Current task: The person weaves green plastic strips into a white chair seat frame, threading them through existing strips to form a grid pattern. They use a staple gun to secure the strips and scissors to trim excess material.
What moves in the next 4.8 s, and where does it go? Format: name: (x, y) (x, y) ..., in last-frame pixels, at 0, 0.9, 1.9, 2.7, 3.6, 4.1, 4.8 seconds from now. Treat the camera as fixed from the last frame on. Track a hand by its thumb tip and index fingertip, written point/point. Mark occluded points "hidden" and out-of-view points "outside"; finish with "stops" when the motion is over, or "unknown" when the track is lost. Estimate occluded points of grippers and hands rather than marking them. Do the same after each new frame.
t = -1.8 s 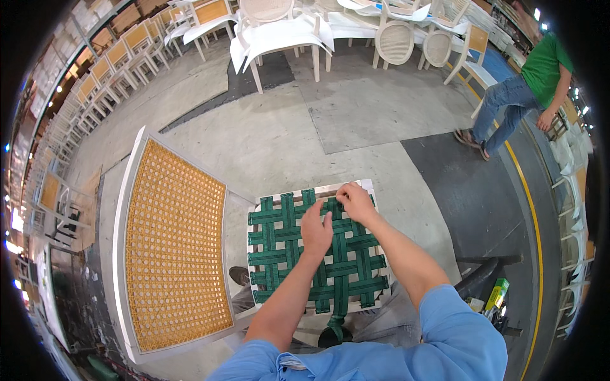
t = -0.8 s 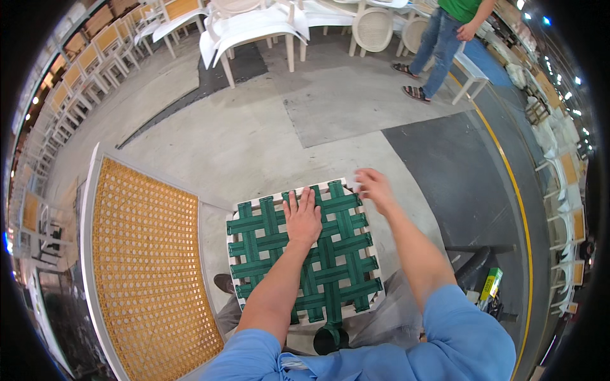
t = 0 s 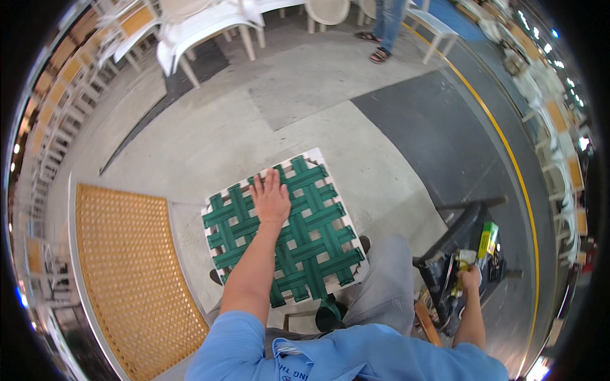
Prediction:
yellow pneumatic staple gun: (465, 266) (298, 174) (290, 177) (290, 180) (472, 259) (452, 266) (452, 273)
long green webbing strip: (310, 257) hidden (309, 245) (310, 247) (308, 255) (314, 286) (314, 270)
right hand: (460, 276)/(466, 269) (278, 158)/(286, 163) (272, 166)/(280, 171) (274, 169)/(281, 173) (458, 254)/(462, 247) (450, 254)/(449, 258) (461, 261)/(466, 252)

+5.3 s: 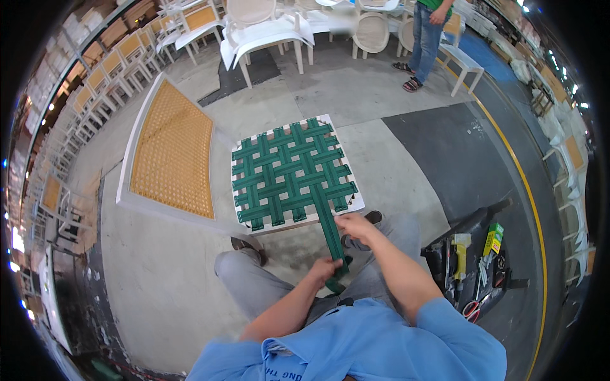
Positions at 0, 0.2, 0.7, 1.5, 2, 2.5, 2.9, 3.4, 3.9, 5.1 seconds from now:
long green webbing strip: (334, 243) (327, 251) (310, 216) (319, 227) (326, 230) (323, 223) (321, 224) (320, 228) (317, 228) (322, 240)
left hand: (344, 257)/(344, 263) (335, 270)/(331, 274) (303, 220)/(299, 199) (305, 214)/(317, 191) (310, 213)/(320, 190) (322, 214)/(321, 187) (322, 215)/(322, 189) (321, 214)/(322, 191) (318, 234)/(320, 240) (303, 215)/(314, 211)
right hand: (333, 218)/(332, 221) (312, 225)/(311, 231) (304, 214)/(305, 223) (317, 233)/(318, 243) (330, 245)/(329, 254) (325, 232)/(331, 233) (332, 220)/(323, 235) (331, 197)/(318, 200) (331, 194)/(320, 197) (332, 198)/(325, 201)

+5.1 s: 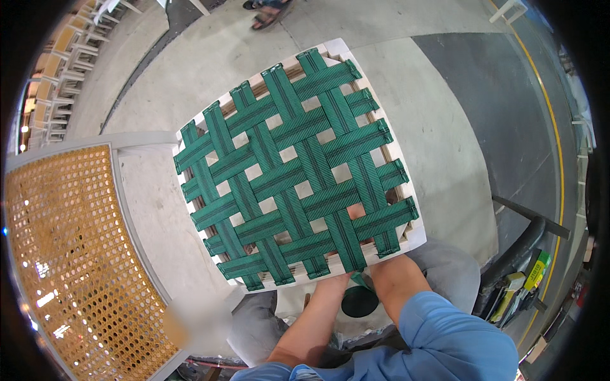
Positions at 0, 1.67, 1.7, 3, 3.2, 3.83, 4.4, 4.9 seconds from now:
yellow pneumatic staple gun: (504, 296) (416, 335) (406, 334) (369, 315) (401, 328) (402, 326) (381, 308) (371, 312)
long green webbing strip: (355, 267) (363, 233) (363, 234) (369, 226) (369, 227) (332, 286) (333, 270) (335, 267)
left hand: (326, 231)/(341, 224) (349, 212)/(355, 214) (350, 212)/(356, 214) (355, 209)/(357, 215) (368, 230)/(377, 237) (337, 261)/(351, 261) (337, 232)/(350, 235) (339, 228)/(350, 231)
right hand: (364, 190)/(353, 192) (413, 328)/(420, 308) (390, 326)/(398, 310) (354, 297)/(362, 291) (388, 306)/(391, 297) (385, 306)/(390, 296) (363, 287)/(372, 277) (353, 290)/(362, 280)

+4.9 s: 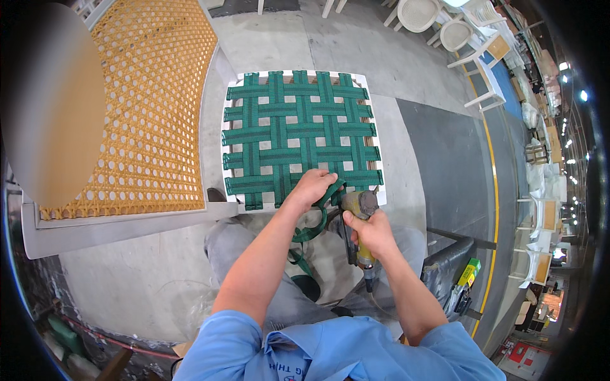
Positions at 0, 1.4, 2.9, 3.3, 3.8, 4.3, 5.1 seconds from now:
yellow pneumatic staple gun: (359, 226) (451, 278) stops
red and white handled scissors: hidden (436, 329) (353, 235) (352, 232) (434, 252) (439, 320) (442, 311)
long green webbing strip: (322, 208) (319, 232) (311, 233) (312, 237) (317, 250) (361, 268) (377, 332)
left hand: (336, 173)/(340, 182) (322, 222)/(319, 199) (316, 211)/(322, 209) (321, 215)/(327, 212) (303, 238)/(307, 229) (355, 268)/(372, 235) (372, 324)/(358, 314)
right hand: (344, 212)/(347, 212) (455, 291)/(450, 293) (358, 248)/(363, 225) (353, 239)/(355, 222) (430, 259)/(442, 249) (437, 322)/(443, 324) (440, 301)/(446, 299)

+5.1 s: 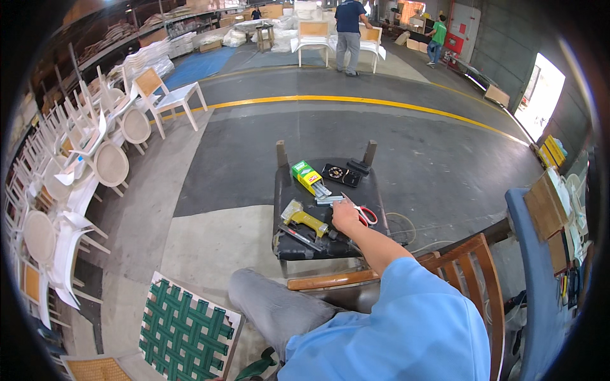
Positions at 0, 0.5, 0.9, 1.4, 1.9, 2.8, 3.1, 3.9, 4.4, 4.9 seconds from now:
long green webbing strip: (255, 367) outside (236, 372) (230, 375) (241, 375) (203, 338) (210, 335) (191, 347) (169, 347) (190, 348)
white cane-back chair with green webbed seat: (172, 343) (172, 343) (172, 343) (172, 343) (184, 364) (189, 367) stops
left hand: outside outside (236, 372)/(255, 373) (226, 377)/(224, 365) (235, 378)/(238, 367) (170, 346)/(169, 345) (190, 344)/(191, 347) (186, 350)/(192, 352) (153, 349)/(159, 353) (162, 359)/(168, 354)
right hand: (338, 216)/(338, 207) (297, 196)/(297, 189) (243, 369)/(234, 371) (244, 372)/(242, 370) (213, 307)/(217, 302) (235, 324)/(237, 323) (226, 314)/(221, 309) (181, 336)/(186, 349) (195, 342)/(196, 335) (236, 326)/(220, 318)

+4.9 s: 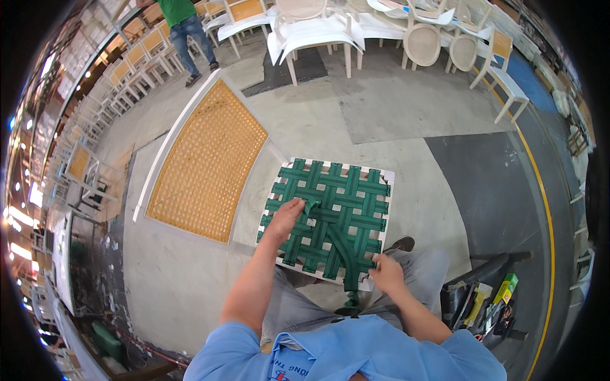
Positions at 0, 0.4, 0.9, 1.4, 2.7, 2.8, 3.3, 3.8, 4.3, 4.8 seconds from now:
yellow pneumatic staple gun: (476, 304) (476, 304) (476, 304) (476, 304) (476, 304) (476, 304) (476, 304) (483, 303) (437, 180) (301, 157)
long green webbing strip: (332, 231) (332, 232) (324, 232) (322, 231) (317, 204) (317, 205) (317, 220) (317, 215) (321, 208) (322, 204)
left hand: (303, 200)/(310, 204) (310, 212)/(314, 208) (302, 208)/(304, 210) (305, 213)/(299, 205) (297, 184)/(292, 172) (297, 184)/(293, 172) (293, 177)/(289, 166) stops
right hand: (370, 272)/(374, 253) (322, 207)/(322, 202) (312, 207)/(310, 200) (313, 206)/(309, 201) (294, 165)/(295, 164) (294, 165)/(296, 160) (443, 230)/(444, 228) (481, 301)/(482, 303) (435, 164)/(437, 164) (287, 152)/(292, 155)

